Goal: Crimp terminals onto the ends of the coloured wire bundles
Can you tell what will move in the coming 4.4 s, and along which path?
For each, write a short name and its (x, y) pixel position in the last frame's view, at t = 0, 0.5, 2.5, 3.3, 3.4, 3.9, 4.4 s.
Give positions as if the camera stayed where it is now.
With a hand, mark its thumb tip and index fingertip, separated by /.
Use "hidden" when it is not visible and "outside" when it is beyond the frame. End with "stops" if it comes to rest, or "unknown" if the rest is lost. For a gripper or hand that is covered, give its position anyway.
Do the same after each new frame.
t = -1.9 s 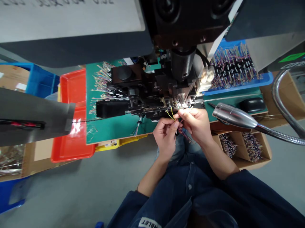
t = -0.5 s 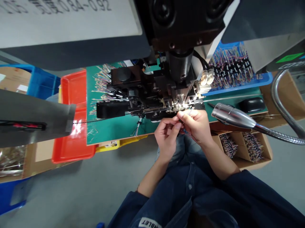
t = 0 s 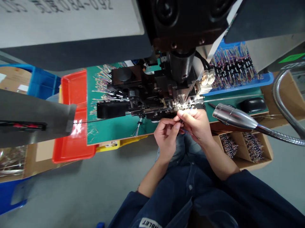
coloured wire bundle with black sleeve: (140, 122) (140, 122) (147, 138) (181, 154) (182, 154) (182, 154) (179, 155)
left hand: (179, 122)/(177, 123) (183, 126)/(180, 128) (151, 138)/(146, 143) (175, 138)/(175, 138) (176, 138)/(175, 138) (175, 138)/(172, 138) (173, 135)/(169, 137)
right hand: (177, 111)/(173, 120) (188, 129)/(186, 129) (215, 133)/(210, 133) (173, 155)/(179, 155) (175, 154)/(179, 156) (175, 154)/(178, 152) (173, 154)/(176, 153)

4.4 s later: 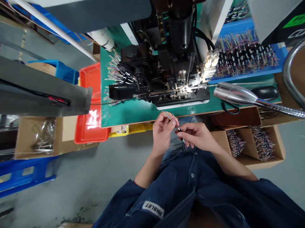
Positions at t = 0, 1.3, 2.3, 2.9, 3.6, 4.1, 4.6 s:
coloured wire bundle with black sleeve: (179, 129) (182, 128) (182, 127) (183, 126) (184, 124) (180, 120) (176, 111)
left hand: (176, 118)/(173, 122) (183, 122)/(179, 127) (186, 124)/(183, 125) (186, 125)/(182, 124) (187, 127)/(184, 128) (184, 119)/(180, 121) (180, 111)/(177, 114)
right hand: (175, 136)/(179, 138) (178, 131)/(181, 133) (184, 123)/(186, 123) (180, 125)/(186, 124) (184, 116)/(185, 118) (182, 110)/(181, 111) (180, 102)/(176, 107)

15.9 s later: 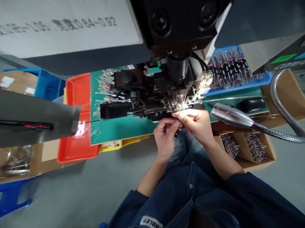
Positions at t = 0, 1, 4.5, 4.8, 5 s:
coloured wire bundle with black sleeve: (176, 130) (188, 141) hidden hidden hidden
left hand: (178, 121)/(176, 124) (188, 134)/(184, 136) (127, 119)/(128, 111) (127, 118)/(127, 118) (129, 121)/(128, 117)
right hand: (175, 114)/(172, 118) (191, 142)/(190, 141) unknown

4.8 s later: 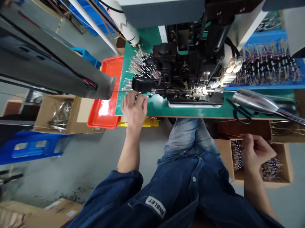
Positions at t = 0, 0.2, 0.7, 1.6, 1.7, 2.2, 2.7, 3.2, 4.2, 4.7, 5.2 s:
coloured wire bundle with black sleeve: hidden (149, 95) (160, 120) (187, 130) (187, 130) (188, 133) stops
left hand: (147, 99)/(147, 100) (149, 102)/(148, 99) (163, 120)/(160, 122) (186, 116)/(187, 123) (187, 117)/(187, 123) (195, 127)/(188, 126) (197, 128)/(192, 126) (197, 127)/(191, 127) (197, 130)/(190, 131) (197, 129)/(189, 129) (194, 130)/(188, 131)
right hand: (242, 133)/(236, 135) (217, 131)/(214, 133) (185, 135)/(183, 136) (187, 140)/(185, 143) (188, 139)/(185, 143) (191, 137)/(188, 135) (193, 123)/(197, 126) (194, 124)/(197, 127) (197, 118)/(196, 120) (193, 126)/(191, 126) (194, 123)/(193, 126)

